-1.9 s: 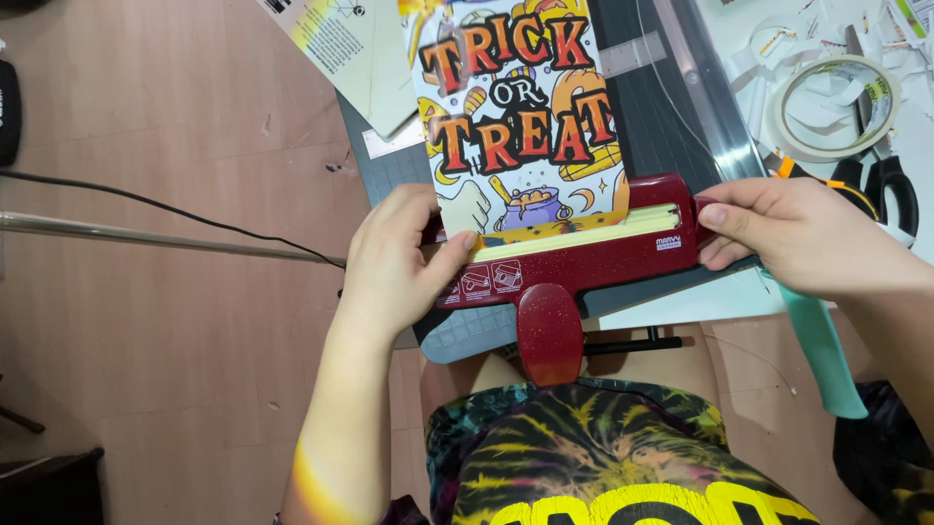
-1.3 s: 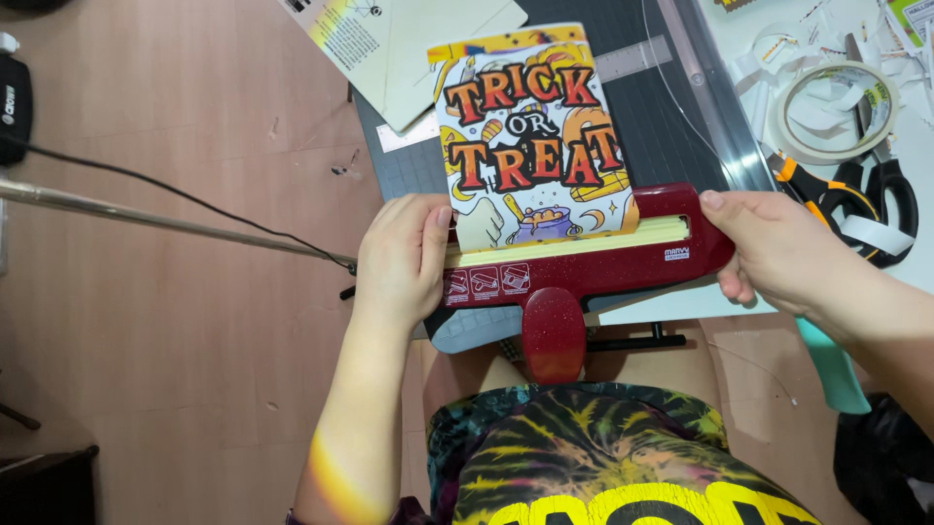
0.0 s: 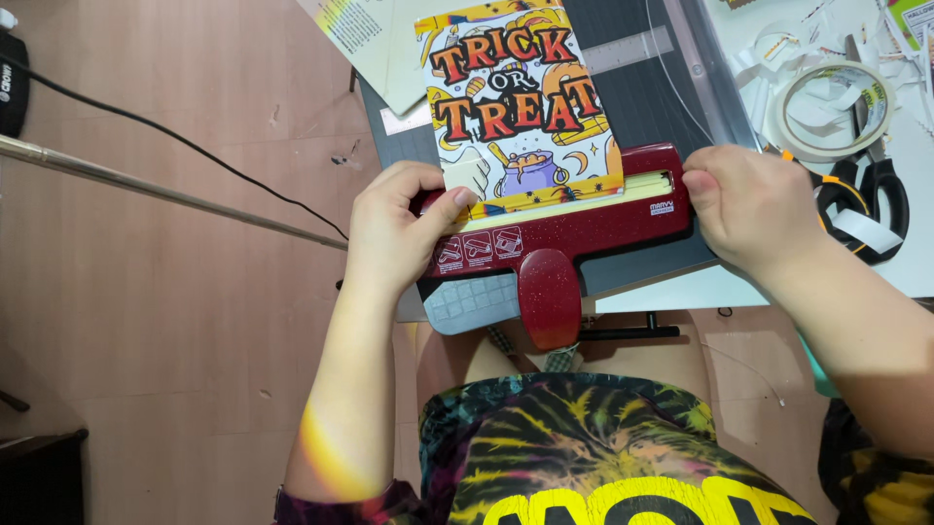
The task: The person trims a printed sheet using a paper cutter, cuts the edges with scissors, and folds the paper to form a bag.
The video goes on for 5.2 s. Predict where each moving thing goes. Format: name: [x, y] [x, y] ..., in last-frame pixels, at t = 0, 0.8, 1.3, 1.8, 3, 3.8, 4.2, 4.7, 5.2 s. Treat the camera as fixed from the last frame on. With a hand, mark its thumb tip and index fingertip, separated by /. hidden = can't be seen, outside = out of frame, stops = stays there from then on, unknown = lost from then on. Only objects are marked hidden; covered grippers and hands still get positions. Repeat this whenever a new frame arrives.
Trick or Treat printed paper bag: [515, 105] [512, 93] [517, 78] [509, 90] [510, 94] [519, 95] [522, 96] [532, 121] [552, 126]
dark red paper crimper: [552, 238] [545, 236] [547, 234] [544, 236] [551, 237] [551, 241] [550, 251] [544, 252] [539, 269]
left hand: [468, 192]/[457, 189] [466, 206]/[467, 197] [467, 208]/[467, 200] [468, 216]/[471, 202] [467, 218]/[469, 199] [465, 213]/[460, 208] [468, 212]/[460, 211] [461, 190]/[452, 171] [446, 195]/[454, 197]
right hand: [698, 173]/[690, 173] [625, 180]/[658, 108] [635, 191]/[684, 127] [625, 188]/[670, 116] [633, 177]/[664, 82] [653, 187]/[648, 135] [724, 225]/[699, 211] [704, 217]/[690, 256] [692, 228]/[694, 283]

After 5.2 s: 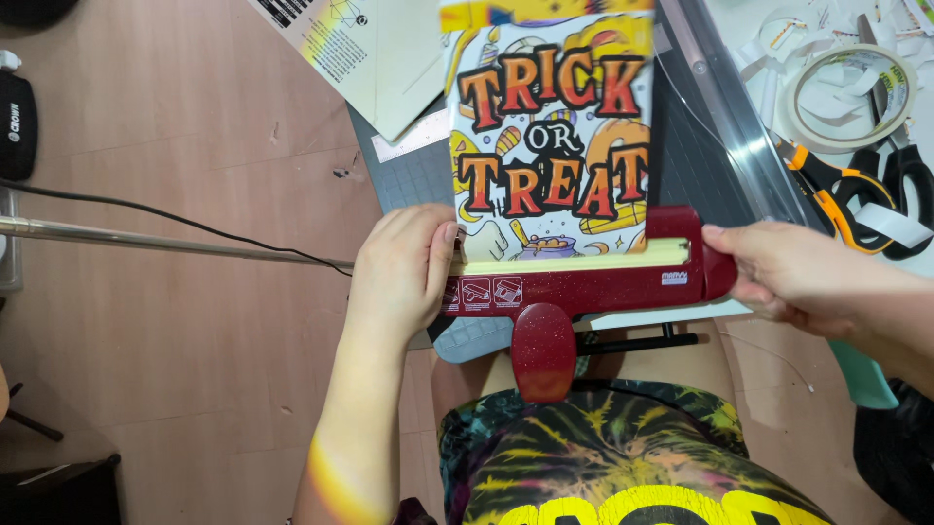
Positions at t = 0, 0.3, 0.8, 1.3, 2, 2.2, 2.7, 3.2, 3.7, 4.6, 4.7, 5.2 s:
Trick or Treat printed paper bag: [553, 139] [556, 146] [550, 143] [542, 149] [546, 141] [519, 165] [555, 141] [563, 131] [575, 131] [728, 286] [801, 252] [648, 147]
dark red paper crimper: [552, 287] [549, 296] [553, 292] [553, 293] [546, 304] [532, 302] [561, 288] [569, 262] [580, 262] [588, 270] stops
left hand: [449, 226]/[458, 223] [448, 232]/[459, 225] [438, 230]/[453, 232] [440, 229]/[451, 234] [436, 229]/[446, 237] [415, 234]/[425, 245] [447, 222]/[456, 233] [449, 177]/[472, 204] [522, 207]/[490, 213] outside/[806, 482] unknown
right hand: [707, 228]/[713, 285] [708, 248]/[695, 296] [726, 218]/[729, 281] [738, 225]/[716, 245] [741, 249]/[723, 271] [721, 242]/[704, 254] [721, 197]/[753, 260] [753, 213]/[739, 201] [747, 229]/[747, 211] [791, 255]/[785, 246] [756, 252]/[751, 235] [674, 234]/[723, 152]

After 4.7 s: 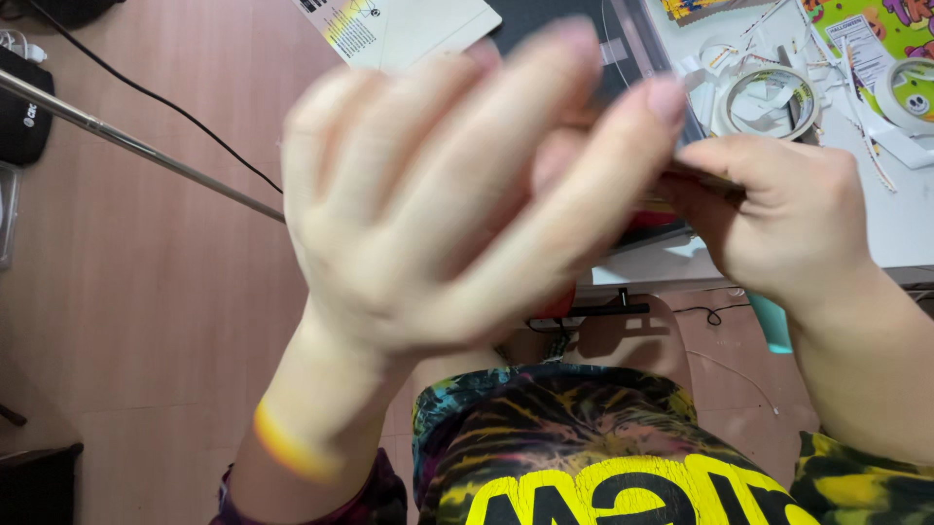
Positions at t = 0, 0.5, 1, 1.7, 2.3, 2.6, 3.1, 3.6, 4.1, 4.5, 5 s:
Trick or Treat printed paper bag: [698, 175] [589, 94] [570, 88] [585, 55] [585, 105] [569, 101] [569, 107] [563, 101] [565, 110] [569, 127] [564, 121]
dark red paper crimper: [649, 222] [649, 222] [649, 222] [446, 121] [448, 117] [454, 116] [499, 143] [510, 146] [519, 139] [526, 142] [528, 129]
left hand: [572, 131]/[665, 92] [493, 158]/[474, 93] [478, 180]/[455, 65] [452, 153]/[442, 179] [441, 151]/[456, 145] [451, 156]/[463, 152] [478, 184]/[474, 180] [484, 193]/[476, 166] [491, 188]/[487, 171] [491, 196]/[471, 194] [473, 193]/[461, 185]
right hand: [667, 178]/[663, 164] [613, 178]/[649, 111] [606, 162]/[648, 112] [598, 146]/[629, 69] [618, 174]/[650, 158] [611, 174]/[637, 164] [606, 170]/[627, 120] [606, 173]/[630, 122] [606, 188]/[688, 183] [596, 188]/[601, 184] [602, 197]/[687, 213]

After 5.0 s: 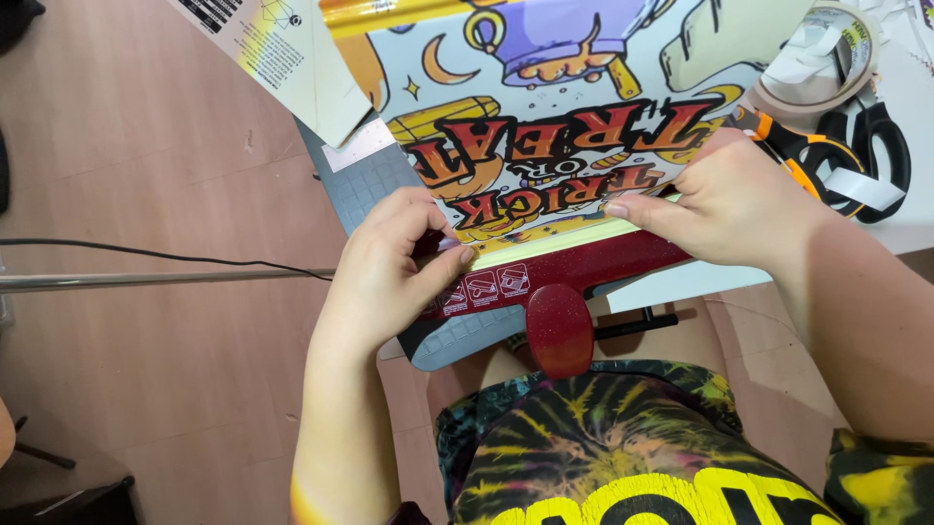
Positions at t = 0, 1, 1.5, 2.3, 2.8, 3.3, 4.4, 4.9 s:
Trick or Treat printed paper bag: [562, 134] [587, 129] [595, 161] [577, 240] [523, 130] [525, 129] [547, 86] [567, 100]
left hand: [465, 250]/[447, 243] [448, 240]/[455, 228] [414, 234]/[433, 226] [479, 269]/[462, 225] [462, 254]/[454, 237] [428, 263]/[457, 228] [453, 236]/[450, 241] [409, 241]/[427, 216]
right hand: [616, 212]/[725, 222] [629, 196]/[743, 210] [630, 204]/[631, 162] [645, 242]/[613, 197] [603, 206]/[695, 217] [599, 203]/[705, 215] [608, 186]/[622, 195] [613, 185]/[733, 202]

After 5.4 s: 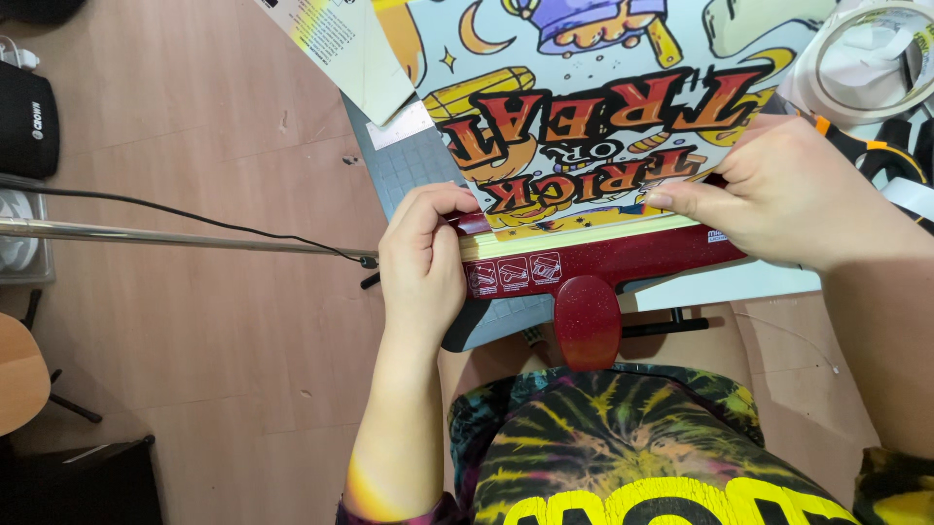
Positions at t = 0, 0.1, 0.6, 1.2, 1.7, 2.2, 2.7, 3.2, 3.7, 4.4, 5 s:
Trick or Treat printed paper bag: [591, 120] [590, 121] [591, 140] [575, 147] [566, 140] [584, 136] [580, 134] [570, 128] [567, 133] [578, 133] [605, 133]
dark red paper crimper: [587, 261] [586, 262] [588, 262] [590, 263] [589, 261] [591, 259] [596, 262] [596, 261] [595, 263] [599, 263] [597, 280]
left hand: [435, 231]/[474, 210] [436, 231]/[474, 211] [478, 238]/[477, 216] [495, 238]/[462, 234] [487, 241]/[490, 206] [512, 210]/[501, 215] [518, 214]/[504, 228] [517, 214]/[488, 233] [512, 213]/[468, 239] [518, 213]/[487, 231] [528, 217]/[491, 237]
right hand: [656, 197]/[772, 211] [655, 197]/[770, 213] [651, 204]/[761, 225] [651, 199]/[752, 224] [646, 203]/[732, 229] [644, 214]/[730, 221] [666, 211]/[759, 214] [686, 208]/[726, 216] [682, 213]/[740, 212] [682, 220]/[742, 215] [781, 287]/[774, 234]

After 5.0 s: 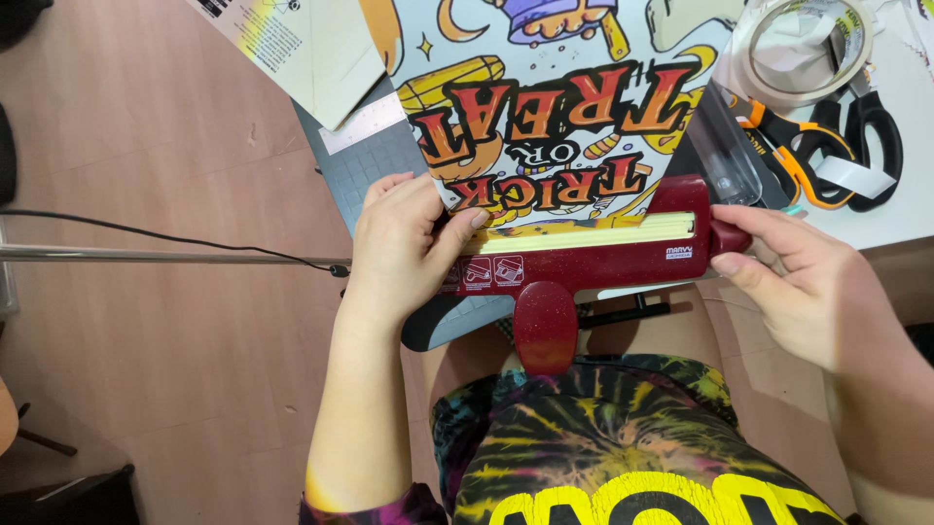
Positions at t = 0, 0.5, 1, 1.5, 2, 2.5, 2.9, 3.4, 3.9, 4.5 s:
Trick or Treat printed paper bag: [543, 122] [538, 127] [567, 140] [585, 154] [587, 156] [585, 148] [581, 144] [579, 141] [591, 133] [596, 131]
dark red paper crimper: [550, 267] [529, 274] [542, 276] stops
left hand: [477, 208]/[443, 230] [467, 207]/[421, 228] [481, 211]/[462, 217] [486, 210]/[446, 227] [486, 210]/[459, 223] [489, 218]/[479, 209] [487, 214]/[476, 208] [486, 212]/[474, 209] [494, 212]/[474, 212] [477, 199]/[464, 208]
right hand: [724, 263]/[716, 213] [694, 279]/[693, 243] [645, 248]/[657, 225] [647, 248]/[654, 245] [645, 249]/[650, 254] [656, 239]/[661, 242] [648, 239]/[657, 232] [653, 237]/[664, 231] [718, 295]/[711, 254] [717, 284]/[701, 256]

